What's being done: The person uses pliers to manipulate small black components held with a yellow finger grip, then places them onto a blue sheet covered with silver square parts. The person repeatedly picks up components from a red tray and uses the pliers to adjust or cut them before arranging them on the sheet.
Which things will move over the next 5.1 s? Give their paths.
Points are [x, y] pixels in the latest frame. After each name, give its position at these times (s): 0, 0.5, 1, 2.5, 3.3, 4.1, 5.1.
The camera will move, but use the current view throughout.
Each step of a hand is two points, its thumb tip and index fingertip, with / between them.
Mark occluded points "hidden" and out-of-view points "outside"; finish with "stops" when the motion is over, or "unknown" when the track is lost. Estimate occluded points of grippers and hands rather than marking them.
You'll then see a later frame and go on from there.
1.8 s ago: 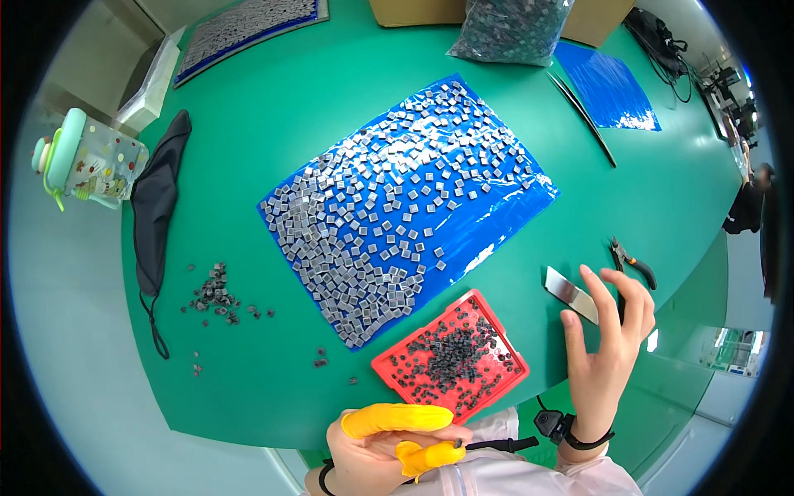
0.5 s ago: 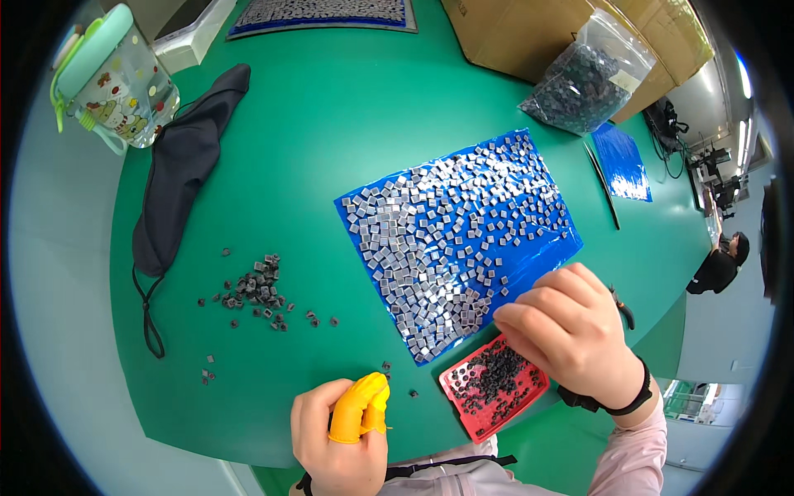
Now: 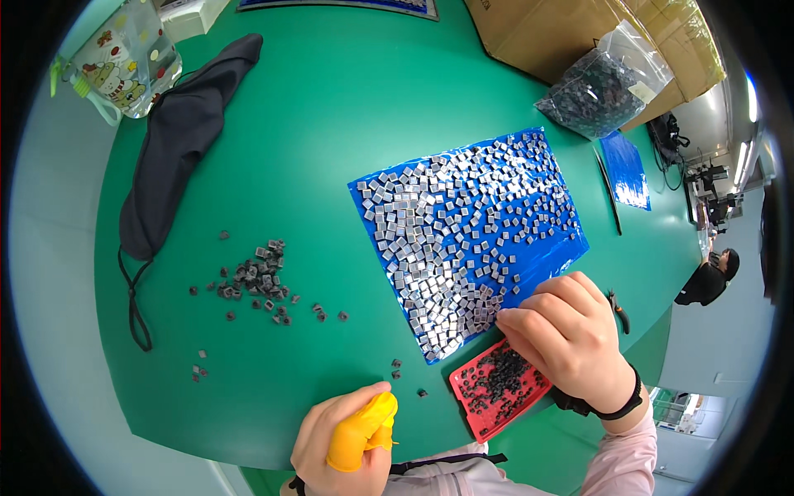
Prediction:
pliers with black and orange handles: [619, 311] [619, 311] hidden [551, 427] [544, 424] [548, 429] [541, 437]
small dark square component: hidden hidden hidden [481, 444] [496, 444] [506, 449] [500, 460]
left hand: [390, 402]/[387, 398] [394, 417]/[394, 401] [386, 423]/[391, 408] [458, 441]/[442, 413] [466, 451]/[458, 421] [481, 445]/[481, 430] [488, 462]/[488, 445]
right hand: [521, 337]/[512, 317] [523, 335]/[512, 314] [548, 320]/[549, 301] [525, 441]/[544, 401] [520, 441]/[537, 389] [518, 443]/[544, 399] [509, 456]/[535, 407]

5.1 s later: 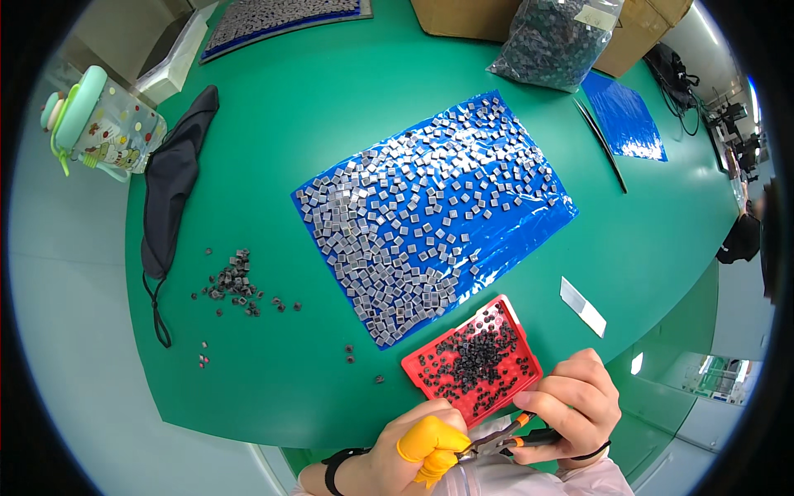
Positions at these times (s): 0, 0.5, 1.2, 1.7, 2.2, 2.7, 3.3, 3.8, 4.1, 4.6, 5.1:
pliers with black and orange handles: [511, 435] [515, 431] [509, 431] [504, 436] [503, 434] [510, 433] [542, 363] [639, 268] stops
small dark square component: [460, 455] [469, 450] [460, 448] [451, 453] [451, 451] [439, 448] [462, 443] [480, 438] [490, 435] [465, 437] [474, 369]
left hand: [452, 456]/[460, 437] [450, 447]/[442, 446] [428, 454]/[422, 411] [439, 447]/[428, 430] [431, 448]/[418, 447] [420, 431]/[413, 426] [403, 424]/[397, 428] [431, 438]/[423, 423] [463, 445]/[459, 408] [443, 436]/[431, 408] [370, 376]/[352, 362]
right hand: [491, 451]/[518, 399] [495, 442]/[521, 394] [491, 441]/[515, 396] [487, 444]/[510, 398] [489, 440]/[507, 396] [491, 443]/[516, 392] [543, 378]/[561, 324] [636, 283]/[652, 263] [494, 436]/[501, 427] [467, 429]/[473, 434] [516, 324]/[497, 293]

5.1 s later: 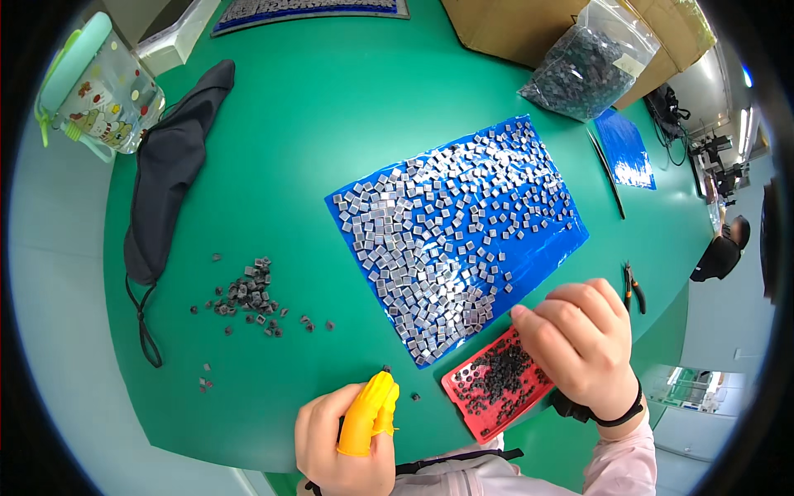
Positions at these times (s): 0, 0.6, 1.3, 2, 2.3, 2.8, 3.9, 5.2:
pliers with black and orange handles: [633, 288] [633, 288] [633, 288] [633, 288] [633, 288] [633, 288] [633, 324] [523, 432]
small dark square component: [501, 382] [502, 302] [504, 298] [501, 298] hidden hidden hidden hidden
left hand: [398, 395]/[385, 382] [396, 404]/[385, 386] [397, 402]/[383, 384] [397, 400]/[386, 384] [385, 396]/[378, 385] [397, 398]/[385, 385] [444, 440]/[429, 418] [447, 441]/[437, 430]
right hand: [537, 338]/[525, 310] [526, 333]/[510, 305] [525, 324]/[512, 299] [526, 324]/[512, 298] [524, 319]/[516, 296] [518, 318]/[515, 297] [626, 347]/[629, 322] [512, 439]/[535, 397]

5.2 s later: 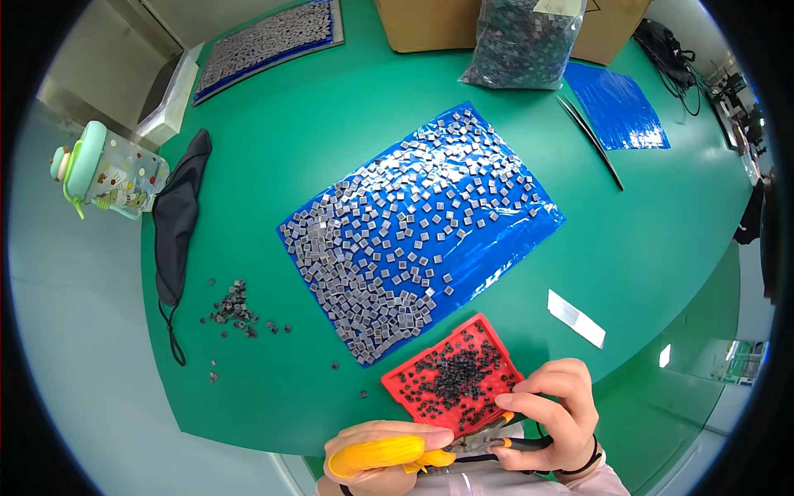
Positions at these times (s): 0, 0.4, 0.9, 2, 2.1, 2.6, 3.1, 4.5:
pliers with black and orange handles: [499, 438] [508, 433] [503, 439] [509, 442] [506, 442] [505, 442] [503, 441] [631, 278]
small dark square component: hidden [457, 445] hidden [463, 456] [461, 457] [455, 452] hidden [425, 443]
left hand: [414, 437]/[399, 425] [444, 437]/[436, 414] [446, 443]/[454, 432] [432, 454]/[431, 447] [436, 449]/[435, 442] [445, 446]/[436, 426] [430, 451]/[423, 434] [432, 444]/[410, 429]
right hand: [485, 445]/[504, 402] [488, 444]/[514, 402] [485, 449]/[501, 409] [488, 452]/[510, 411] [486, 454]/[506, 412] [488, 448]/[510, 411] [484, 451]/[509, 408] [629, 304]/[648, 274]

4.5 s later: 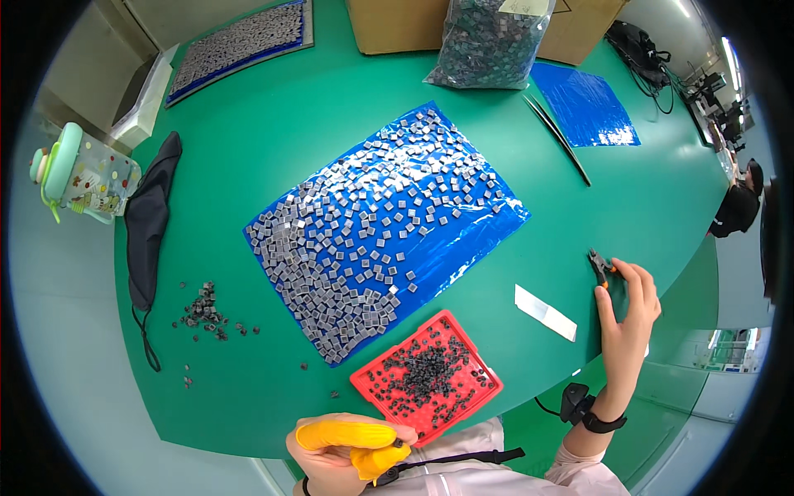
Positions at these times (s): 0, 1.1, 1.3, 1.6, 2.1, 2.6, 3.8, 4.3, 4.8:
flat silver blade: [545, 312] [493, 432] [485, 431] [460, 429] [458, 428] [449, 430] [453, 437] stops
small dark square component: [398, 443] [426, 447] [426, 444] [428, 442] [425, 444] [422, 446] [418, 451] [419, 456] [419, 458]
left hand: [406, 443]/[382, 428] [407, 446]/[381, 416] [413, 444]/[385, 411] [411, 443]/[386, 411] [407, 443]/[380, 407] [401, 443]/[376, 412] [408, 445]/[393, 437] [405, 449]/[379, 430] [409, 445]/[393, 430]
right hand: [601, 298]/[619, 267] [500, 418]/[507, 416] [479, 428]/[501, 416] [472, 424]/[489, 415] [467, 424]/[485, 415] [467, 426]/[473, 426] [466, 426]/[476, 426] [461, 430]/[471, 430] [465, 427]/[478, 423]

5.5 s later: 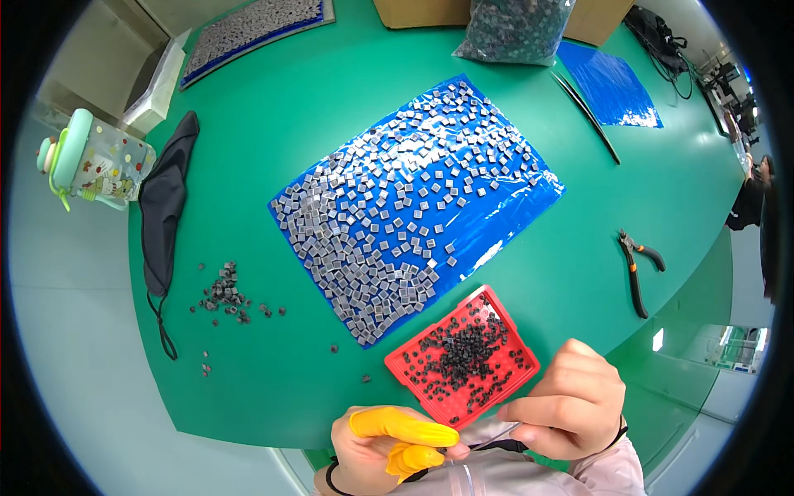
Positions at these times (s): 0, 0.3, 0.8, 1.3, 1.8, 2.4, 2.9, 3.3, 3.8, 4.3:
flat silver blade: [495, 435] [495, 431] [499, 425] [500, 423] [501, 422] [503, 426] [586, 290] [599, 268] [599, 268] hidden
small dark square component: [452, 451] [456, 452] [458, 449] [458, 447] hidden hidden [445, 445] [463, 450] [489, 455] hidden
left hand: [424, 447]/[429, 428] [437, 447]/[441, 432] [438, 447]/[442, 430] [442, 442]/[439, 428] [429, 428]/[432, 424] [432, 431]/[430, 423] [424, 440]/[426, 422] [453, 443]/[453, 435] [450, 451]/[459, 441] [339, 364]/[329, 347]
right hand: [496, 432]/[501, 412] [496, 435]/[506, 413] [501, 423]/[510, 405] [497, 426]/[510, 405] [498, 424]/[512, 407] [499, 417]/[507, 410] [592, 301]/[593, 290] [505, 444]/[508, 450] [493, 467]/[476, 471] [501, 321]/[481, 300]

